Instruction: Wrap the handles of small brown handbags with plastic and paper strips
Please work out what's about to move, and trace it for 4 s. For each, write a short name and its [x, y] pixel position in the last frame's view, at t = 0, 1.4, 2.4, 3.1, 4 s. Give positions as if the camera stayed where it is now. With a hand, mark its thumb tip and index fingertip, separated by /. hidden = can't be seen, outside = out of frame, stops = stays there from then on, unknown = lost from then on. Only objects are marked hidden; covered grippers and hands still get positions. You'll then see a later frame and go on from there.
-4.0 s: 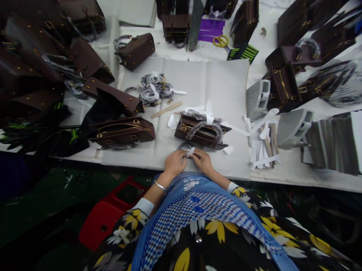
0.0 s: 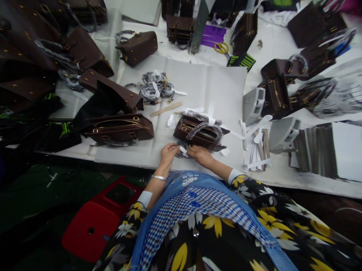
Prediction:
small brown handbag with wrapped handles: [199, 132] [206, 131] [199, 135] [205, 134] [210, 131]
left hand: [179, 147]/[177, 145] [184, 155]/[183, 150] unknown
right hand: [190, 154]/[187, 155] [218, 152]/[213, 148] [204, 153]/[203, 148] [207, 146]/[205, 141] [212, 144]/[213, 135]

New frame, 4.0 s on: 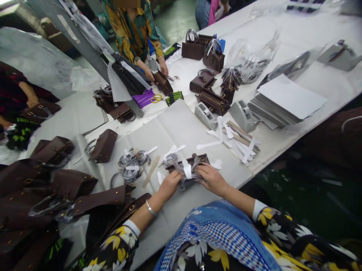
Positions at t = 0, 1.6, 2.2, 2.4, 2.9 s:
left hand: [180, 178]/[186, 172] [185, 183]/[186, 181] [177, 180]/[181, 177] [181, 180]/[185, 173] [184, 177]/[187, 168]
right hand: [197, 179]/[193, 172] [190, 171]/[188, 170] [203, 159]/[201, 159] [202, 161]/[204, 162] [195, 166]/[199, 170]

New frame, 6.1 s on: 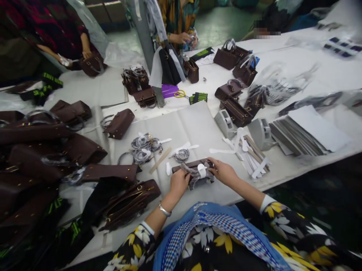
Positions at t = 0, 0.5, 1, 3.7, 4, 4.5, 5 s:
small brown handbag with wrapped handles: [195, 173] [193, 176] [193, 175] [184, 185] [184, 184] [182, 185] [189, 188]
right hand: [210, 169]/[209, 160] [199, 171]/[192, 165] [197, 170]/[193, 164] [193, 185]/[188, 176] [193, 184]/[188, 176] [192, 183]/[187, 177] [205, 186]/[203, 176]

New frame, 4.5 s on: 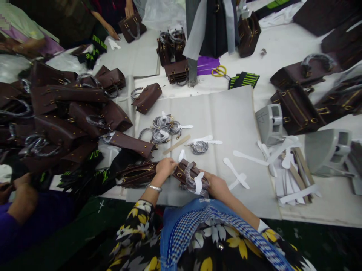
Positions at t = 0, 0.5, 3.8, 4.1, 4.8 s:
small brown handbag with wrapped handles: [191, 178] [197, 183] [238, 146] [216, 176] [206, 184]
left hand: [179, 164]/[176, 168] [177, 162]/[180, 160] [284, 156]/[291, 125] [237, 186]/[247, 174] [209, 164]/[214, 164]
right hand: [202, 180]/[199, 172] [215, 189]/[216, 176] [254, 134]/[250, 131] [225, 185]/[223, 191] [236, 187]/[232, 177]

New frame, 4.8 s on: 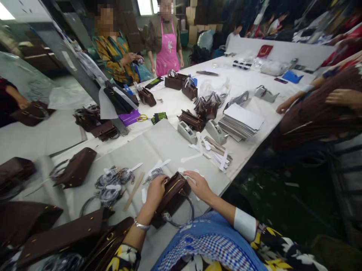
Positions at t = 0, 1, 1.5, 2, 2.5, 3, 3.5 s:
small brown handbag with wrapped handles: [171, 199] hidden hidden [178, 200] [171, 201] [173, 201] [169, 203]

